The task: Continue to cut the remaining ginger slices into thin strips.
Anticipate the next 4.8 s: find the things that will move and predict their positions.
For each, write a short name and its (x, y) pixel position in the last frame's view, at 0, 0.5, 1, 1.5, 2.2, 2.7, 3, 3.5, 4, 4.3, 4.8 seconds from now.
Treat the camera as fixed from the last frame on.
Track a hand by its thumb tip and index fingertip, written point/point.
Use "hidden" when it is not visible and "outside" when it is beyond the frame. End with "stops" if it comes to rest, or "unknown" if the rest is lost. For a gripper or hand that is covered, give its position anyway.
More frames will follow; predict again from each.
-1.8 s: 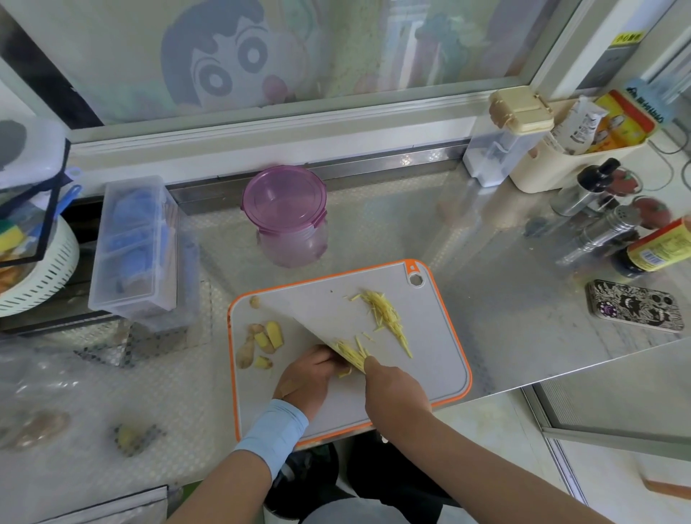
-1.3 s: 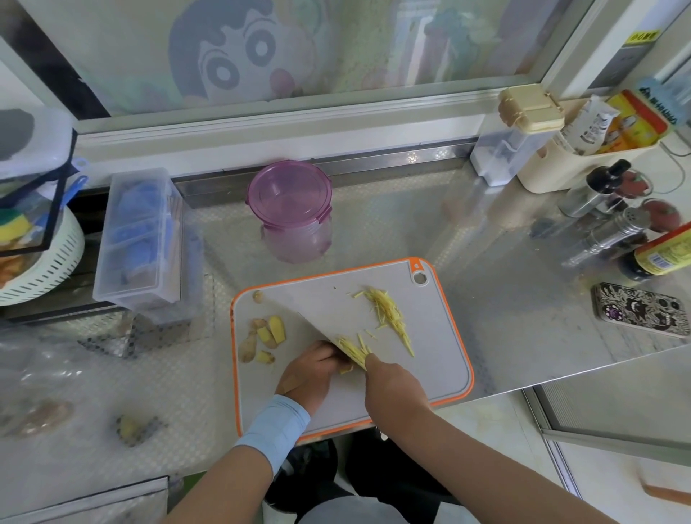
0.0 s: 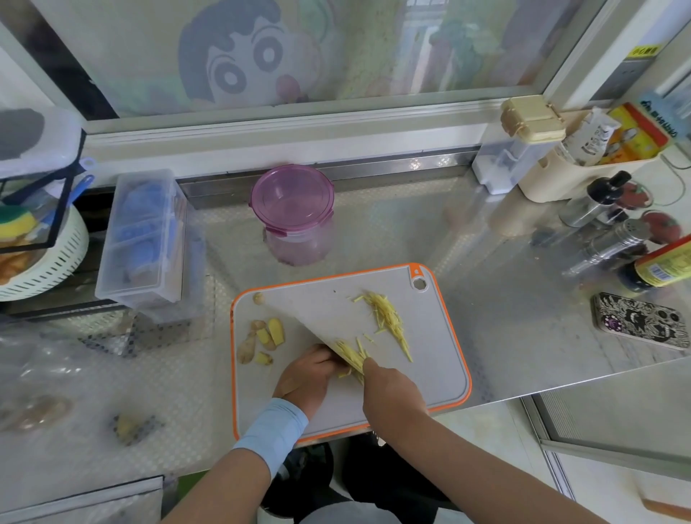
left hand: (339, 366)/(349, 363) (336, 365)/(347, 367) (338, 368)/(351, 368) (326, 375)/(342, 374) (342, 372)/(354, 370) (330, 371)/(347, 370) (336, 366)/(345, 365) (330, 368)/(345, 365) stops
right hand: (384, 390)/(372, 379) (392, 396)/(379, 388) (381, 387)/(371, 378) (378, 388)/(368, 377) (380, 390)/(372, 381) (392, 402)/(381, 392) (387, 400)/(373, 382) (393, 404)/(377, 388) (384, 396)/(372, 387) (376, 392)/(364, 380) (387, 402)/(374, 387)

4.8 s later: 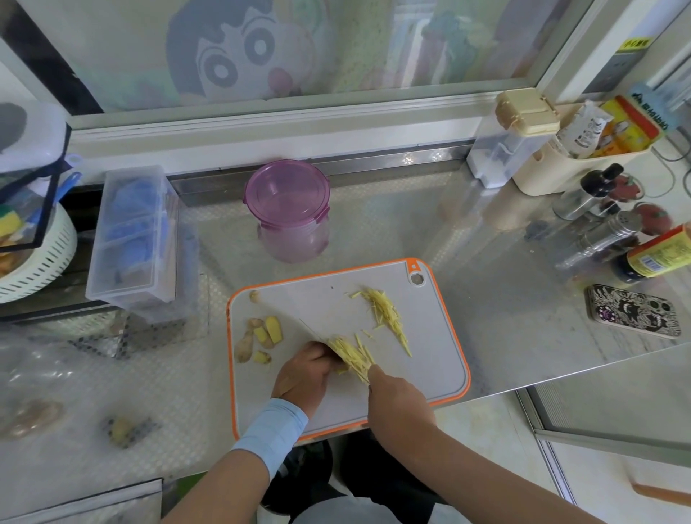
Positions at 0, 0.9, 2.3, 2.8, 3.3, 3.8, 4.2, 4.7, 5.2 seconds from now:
right hand: (388, 398)/(375, 383) (373, 381)/(362, 372) (374, 382)/(364, 374) (388, 396)/(375, 386) (375, 383)/(366, 378) (375, 382)/(364, 375) (385, 393)/(374, 385) (371, 381)/(362, 375) (375, 384)/(364, 376)

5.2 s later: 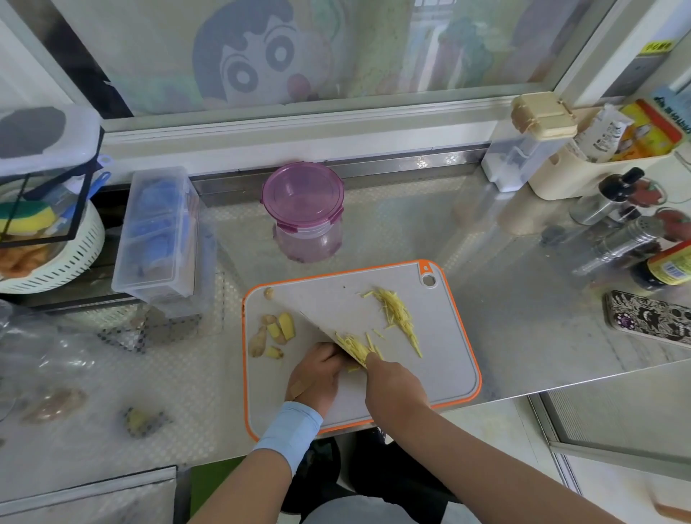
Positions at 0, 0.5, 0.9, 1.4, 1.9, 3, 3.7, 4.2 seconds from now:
right hand: (385, 382)/(374, 374) (399, 398)/(387, 386) (389, 386)/(378, 379) (377, 378)/(367, 367) (390, 388)/(378, 378) (390, 390)/(378, 378) (397, 397)/(381, 382) (382, 383)/(370, 372)

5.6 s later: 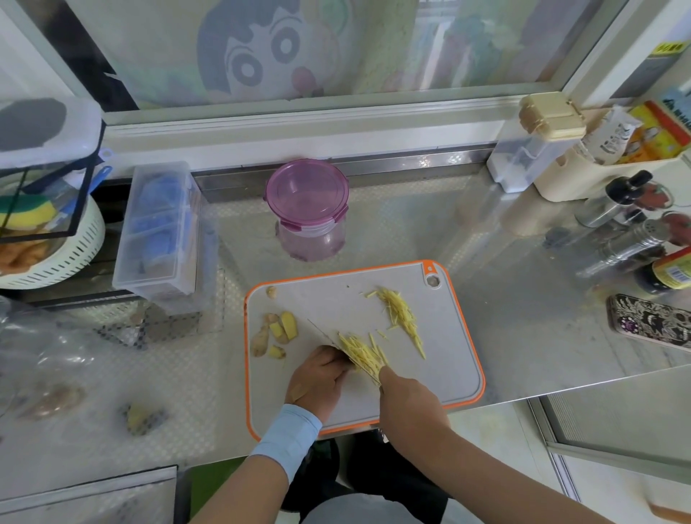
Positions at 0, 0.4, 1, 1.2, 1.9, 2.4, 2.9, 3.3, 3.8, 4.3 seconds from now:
kitchen knife: (343, 351) (333, 342) (332, 340) (334, 342) (341, 351) (334, 343) (336, 344) (348, 356) (342, 352) (340, 348)
right hand: (399, 398)/(385, 385) (383, 383)/(372, 374) (377, 381)/(368, 371) (383, 384)/(375, 375) (400, 399)/(385, 384) (386, 385)/(376, 379) (388, 388)/(376, 378) (404, 402)/(391, 392) (399, 396)/(384, 382) (390, 390)/(379, 377)

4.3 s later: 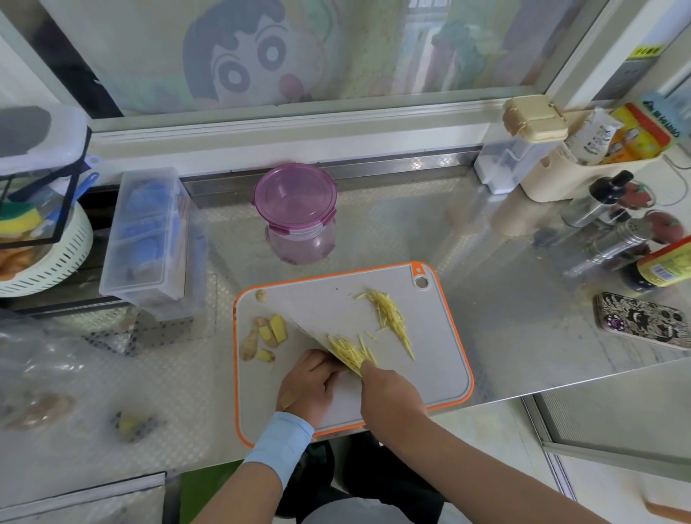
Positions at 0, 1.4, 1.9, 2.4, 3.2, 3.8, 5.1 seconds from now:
right hand: (379, 392)/(367, 379) (378, 393)/(367, 387) (373, 386)/(363, 375) (382, 394)/(371, 387) (372, 389)/(365, 376) (374, 391)/(369, 380) (378, 392)/(374, 392)

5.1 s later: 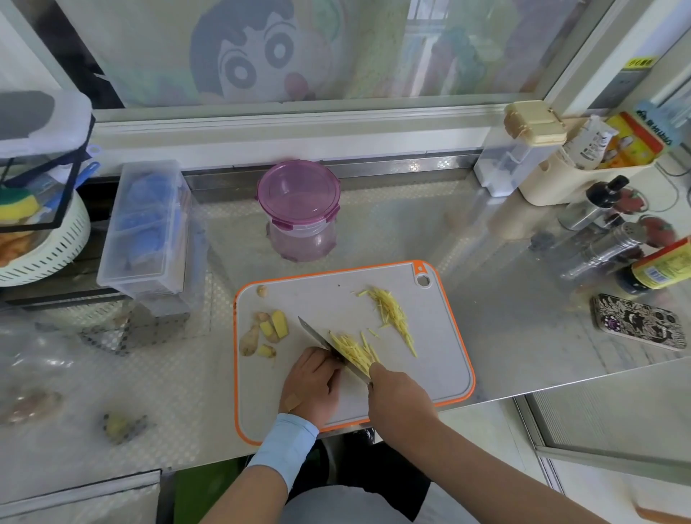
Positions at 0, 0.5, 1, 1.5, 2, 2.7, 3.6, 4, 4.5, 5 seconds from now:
kitchen knife: (335, 351) (331, 348) (329, 344) (332, 351) (335, 352) (334, 350) (326, 343) (334, 352) (328, 345) (324, 342)
right hand: (382, 388)/(377, 388) (375, 382)/(371, 379) (370, 379)/(367, 377) (378, 389)/(372, 380) (381, 393)/(377, 387) (378, 391)/(374, 386) (369, 381)/(366, 378) (377, 391)/(375, 386) (374, 385)/(369, 383) (367, 379)/(364, 377)

